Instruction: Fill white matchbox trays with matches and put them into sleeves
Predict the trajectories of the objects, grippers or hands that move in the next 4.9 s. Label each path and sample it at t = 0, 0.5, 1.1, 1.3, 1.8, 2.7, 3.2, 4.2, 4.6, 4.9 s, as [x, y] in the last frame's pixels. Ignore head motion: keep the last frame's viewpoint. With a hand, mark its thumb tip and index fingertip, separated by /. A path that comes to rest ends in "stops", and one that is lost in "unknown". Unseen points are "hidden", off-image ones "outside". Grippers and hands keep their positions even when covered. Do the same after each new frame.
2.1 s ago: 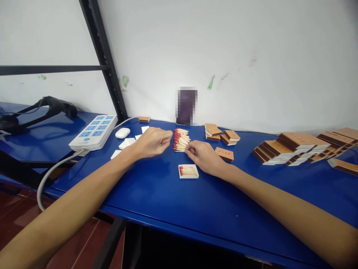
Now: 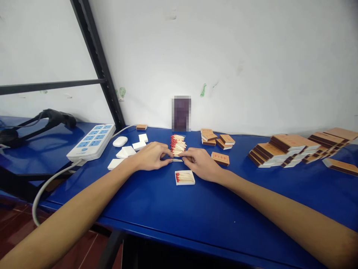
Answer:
right hand: [184, 158]/[177, 159] [184, 158]/[176, 158] [185, 158]/[178, 159] [185, 158]/[178, 160] [185, 157]/[180, 159] [184, 157]/[183, 160] [185, 158]/[184, 161] [186, 157]/[179, 158] stops

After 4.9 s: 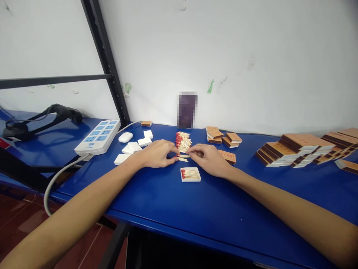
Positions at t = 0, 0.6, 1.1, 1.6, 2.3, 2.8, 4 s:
right hand: [190, 153]/[186, 156] [191, 153]/[186, 153] [191, 153]/[186, 156] [193, 159]/[187, 159] [189, 157]/[187, 159] [186, 158]/[184, 161] [189, 160]/[192, 163]

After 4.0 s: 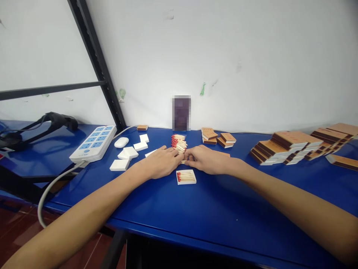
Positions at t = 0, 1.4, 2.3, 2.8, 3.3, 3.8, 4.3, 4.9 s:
small bunch of red-tipped matches: [183, 161] [185, 174] [187, 173] hidden hidden hidden hidden hidden
left hand: [180, 161]/[178, 163] [184, 184]/[179, 171] [180, 170]/[175, 170] [172, 158]/[171, 155] [173, 157]/[171, 159] [174, 158]/[173, 159] [175, 158]/[176, 155] [175, 158]/[177, 156]
right hand: [184, 163]/[188, 165] [194, 175]/[195, 180] [195, 172]/[197, 174] [187, 158]/[184, 159] [188, 156]/[183, 157] [188, 157]/[182, 157] [189, 157]/[181, 155] [189, 157]/[183, 159]

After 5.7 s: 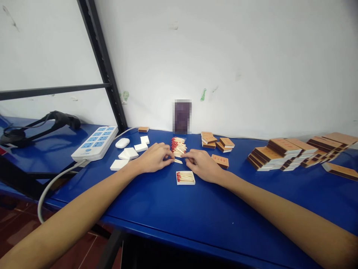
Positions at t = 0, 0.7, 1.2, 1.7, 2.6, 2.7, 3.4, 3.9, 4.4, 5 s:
right hand: [188, 160]/[180, 159] [188, 160]/[183, 161] [185, 160]/[184, 161] [187, 161]/[189, 164] [190, 160]/[184, 160] [190, 159]/[184, 159] [190, 156]/[186, 160] [192, 165]/[189, 161] [186, 159]/[185, 158] [192, 161]/[183, 161]

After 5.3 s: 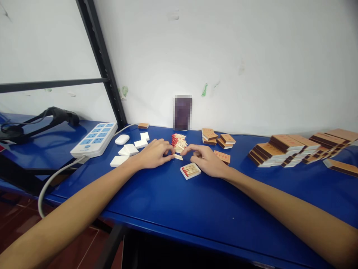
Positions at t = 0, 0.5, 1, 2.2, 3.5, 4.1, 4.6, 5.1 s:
white matchbox tray with matches: [190, 171] [188, 170] [182, 168] stops
right hand: [192, 159]/[183, 157] [192, 174]/[188, 164] [184, 172]/[186, 163] [179, 122]/[189, 121] [183, 125]/[192, 126] [188, 130]/[191, 131] [185, 127]/[191, 126] [187, 123]/[192, 124]

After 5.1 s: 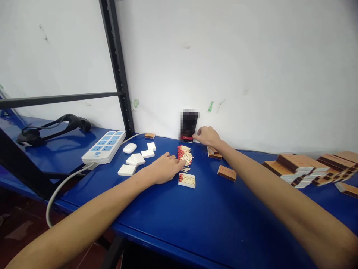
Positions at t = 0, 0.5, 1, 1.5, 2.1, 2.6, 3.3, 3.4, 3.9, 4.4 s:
left hand: [180, 167]/[180, 168] [183, 169]/[180, 167] [176, 169]/[178, 170] [174, 171]/[179, 168] [171, 170]/[179, 168] [177, 172]/[179, 174] [187, 179]/[183, 181] [187, 179]/[182, 181] [185, 185]/[185, 176] [185, 176]/[184, 176]
right hand: [193, 136]/[198, 136] [199, 132]/[196, 131] [197, 135]/[191, 125] [198, 135]/[194, 120] [202, 135]/[194, 126] [204, 135]/[194, 127] [199, 177]/[192, 176] [198, 180]/[192, 180] [198, 187]/[189, 182] [198, 187]/[186, 179]

